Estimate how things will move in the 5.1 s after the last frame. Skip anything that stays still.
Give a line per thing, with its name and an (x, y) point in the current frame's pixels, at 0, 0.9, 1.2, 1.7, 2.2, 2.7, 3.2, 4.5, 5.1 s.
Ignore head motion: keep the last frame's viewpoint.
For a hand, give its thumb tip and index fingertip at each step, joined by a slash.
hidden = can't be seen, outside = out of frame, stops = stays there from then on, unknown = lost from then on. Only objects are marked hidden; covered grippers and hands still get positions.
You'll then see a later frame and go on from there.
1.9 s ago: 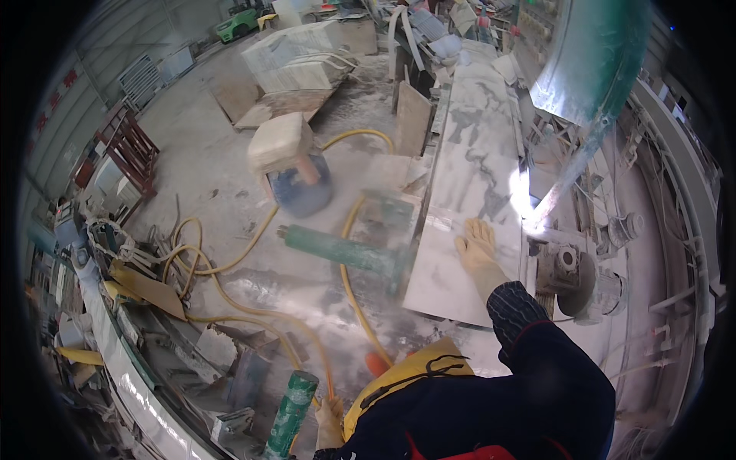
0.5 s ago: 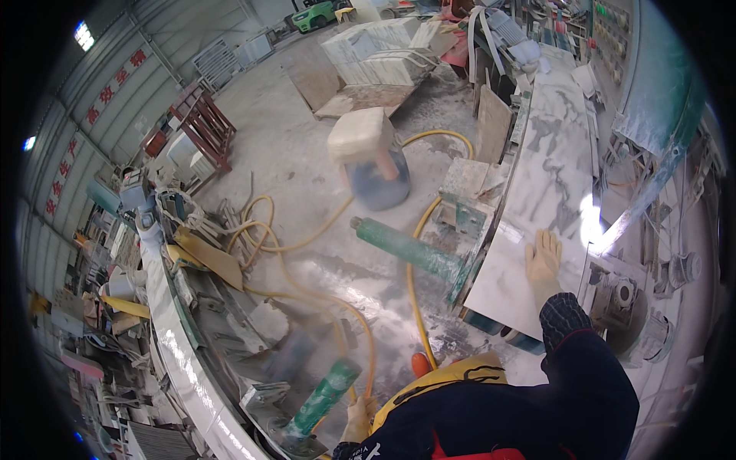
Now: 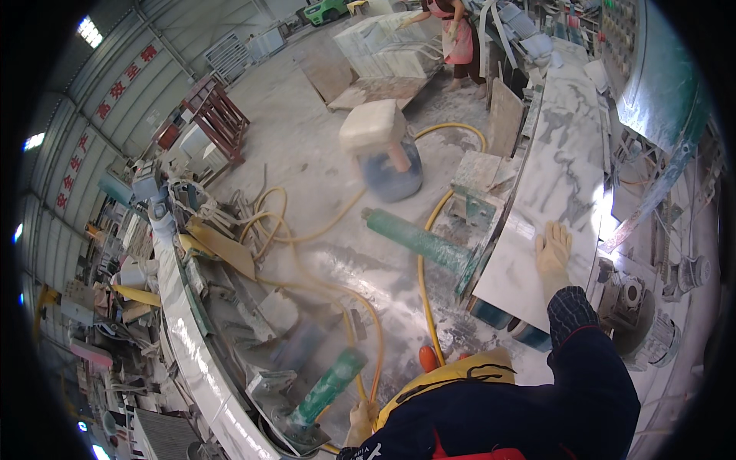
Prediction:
white marble tile with grey veins: (532, 274) (549, 251) (549, 233) stops
white marble tile with grey veins: hidden (249, 442) (249, 442) (257, 443) (257, 442) (255, 441) (265, 441) (408, 325) (501, 336)
left hand: (368, 400)/(369, 402) outside outside (269, 451)/(257, 449) (272, 451)/(259, 450) (275, 453)/(262, 451) outside (348, 343)/(351, 340) (455, 300)/(461, 310)
right hand: (539, 238)/(550, 223) (552, 222)/(558, 209) (554, 262)/(564, 249) (505, 356)/(513, 341) (307, 368)/(304, 352) (255, 414)/(258, 407) (269, 421)/(276, 416) (460, 363)/(465, 357) (510, 401)/(508, 398)

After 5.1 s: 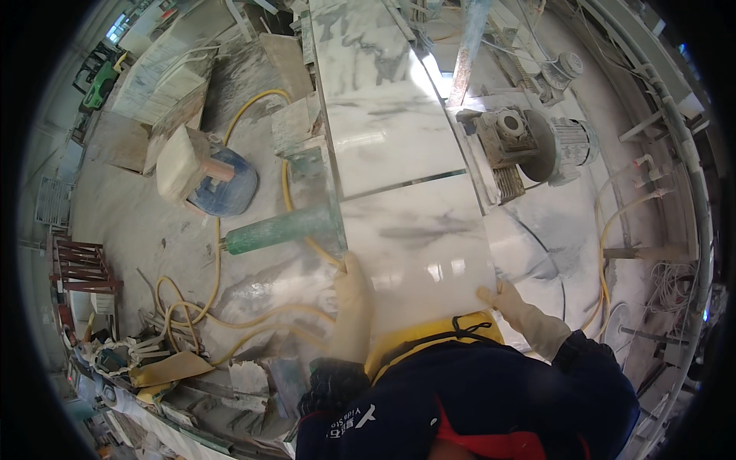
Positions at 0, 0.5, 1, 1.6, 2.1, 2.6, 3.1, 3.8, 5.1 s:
white marble tile with grey veins: (416, 251) (419, 246) (419, 239) (418, 227) (416, 226) (416, 224) (415, 217) (408, 196) (413, 195)
left hand: (350, 255)/(364, 257) (358, 248)/(369, 249) (355, 236)/(365, 238) (362, 268)/(368, 264) (364, 265)/(360, 251) (365, 258)/(361, 244) (363, 251)/(361, 238) (360, 260)/(366, 253) (365, 378)/(368, 374)
right hand: (476, 292)/(473, 289) (480, 275)/(477, 276) (478, 266)/(475, 270) (418, 192)/(416, 162) (476, 217)/(486, 188) (478, 229)/(471, 224) (477, 224)/(476, 217) (386, 173)/(388, 141) (389, 154)/(388, 123)

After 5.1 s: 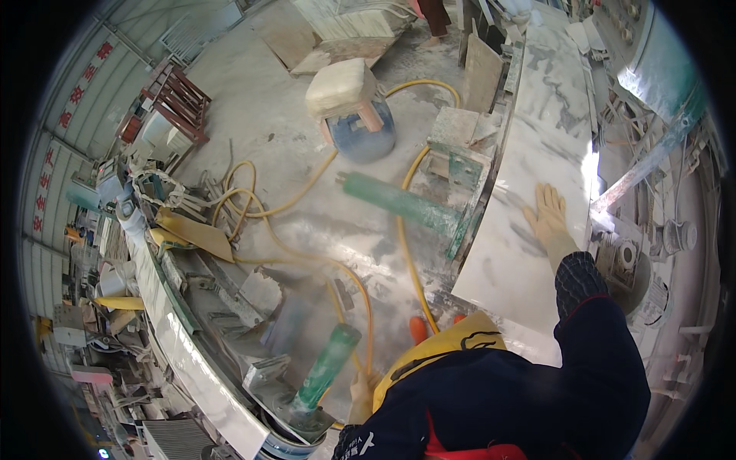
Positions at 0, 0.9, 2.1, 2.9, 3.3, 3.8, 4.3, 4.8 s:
white marble tile with grey veins: (523, 255) (522, 246) (521, 241) (535, 235) (537, 215) stops
left hand: (362, 368)/(365, 366) (362, 365)/(365, 364) (365, 360)/(366, 358) (364, 421)/(370, 419) outside (269, 435)/(257, 436) (271, 436)/(260, 437) (275, 439)/(264, 440)
right hand: (526, 210)/(540, 186) (526, 204)/(539, 180) (526, 198)/(538, 175) (533, 183)/(541, 164) (476, 221)/(477, 198) (449, 296)/(448, 279) (348, 296)/(346, 274) (259, 372)/(254, 358)

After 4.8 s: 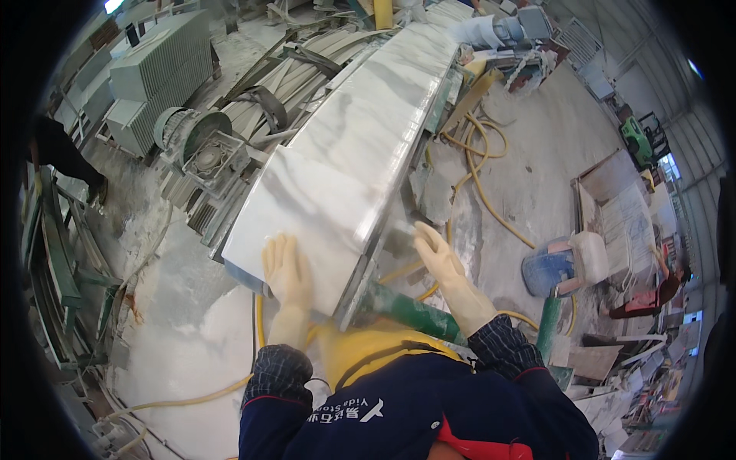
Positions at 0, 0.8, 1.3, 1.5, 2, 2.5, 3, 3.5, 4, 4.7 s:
white marble tile with a dark streak: (304, 230) (298, 236) (288, 285) (339, 298) (510, 369) (501, 427) (486, 430) (487, 429) (488, 430) (500, 431)
left hand: (301, 257)/(291, 239) (290, 284)/(282, 280) (285, 293)/(287, 286) (304, 298)/(306, 290) (482, 337)/(476, 332) (516, 390)/(506, 391) (502, 396)/(492, 396) (502, 393)/(494, 390) (505, 394)/(496, 391) (502, 393)/(488, 390)
right hand: (418, 242)/(421, 227) (357, 226)/(357, 204) (359, 337)/(350, 298) (420, 362)/(417, 329) (500, 425)/(500, 411) outside/(458, 458) outside outside/(443, 459) outside/(445, 459) (519, 424)/(528, 427)

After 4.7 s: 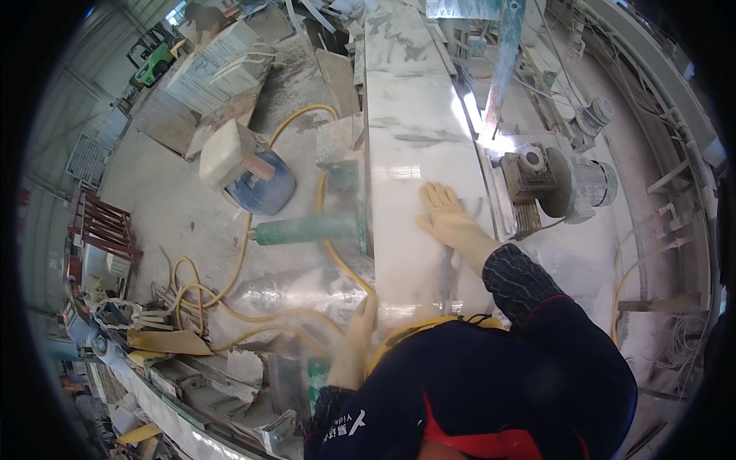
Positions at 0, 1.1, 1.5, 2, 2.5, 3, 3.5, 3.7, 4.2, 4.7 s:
white marble tile with a dark streak: (435, 253) (430, 241) (429, 238) (426, 232) (427, 227) (427, 223) (426, 219) (425, 217) (426, 209) (427, 224)
left hand: (375, 295)/(381, 296) (375, 296)/(388, 295) (372, 295)/(385, 294) (373, 290)/(374, 292) (373, 286)/(376, 291) (373, 282)/(377, 291) (374, 279)/(377, 284) (372, 279)/(375, 285) (378, 278)/(382, 278) (377, 290)/(381, 286)
right hand: (422, 218)/(427, 189) (416, 213)/(420, 184) (416, 210)/(420, 182) (416, 207)/(419, 179) (416, 204)/(418, 177) (415, 201)/(418, 174) (415, 198)/(418, 172) (415, 197)/(418, 170) (415, 193)/(418, 167) (415, 189)/(419, 161)

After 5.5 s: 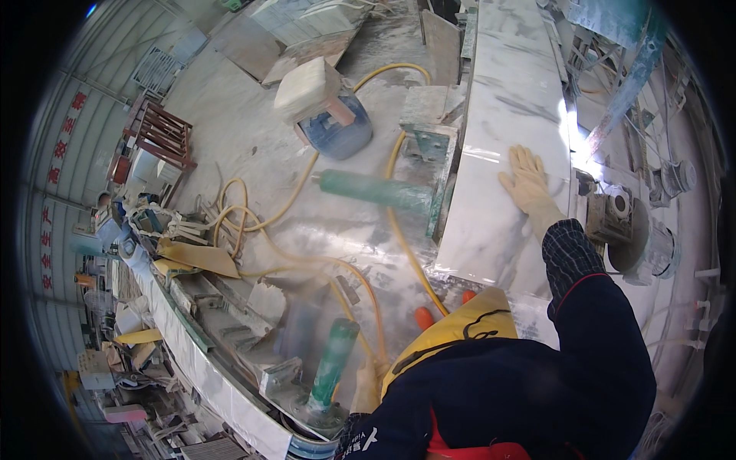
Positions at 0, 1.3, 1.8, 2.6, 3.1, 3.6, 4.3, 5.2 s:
white marble tile with a dark streak: (500, 224) hidden (500, 221) (516, 200) (492, 218) stops
white marble tile with grey veins: (251, 420) (251, 420) (251, 420) (251, 420) outside (259, 458) (269, 446) outside
left hand: (371, 354)/(377, 355) (375, 375)/(379, 373) (375, 383)/(379, 382) (350, 456)/(350, 453) (292, 439)/(281, 441) (295, 436)/(284, 439) (293, 443)/(285, 445) (311, 449)/(308, 436)

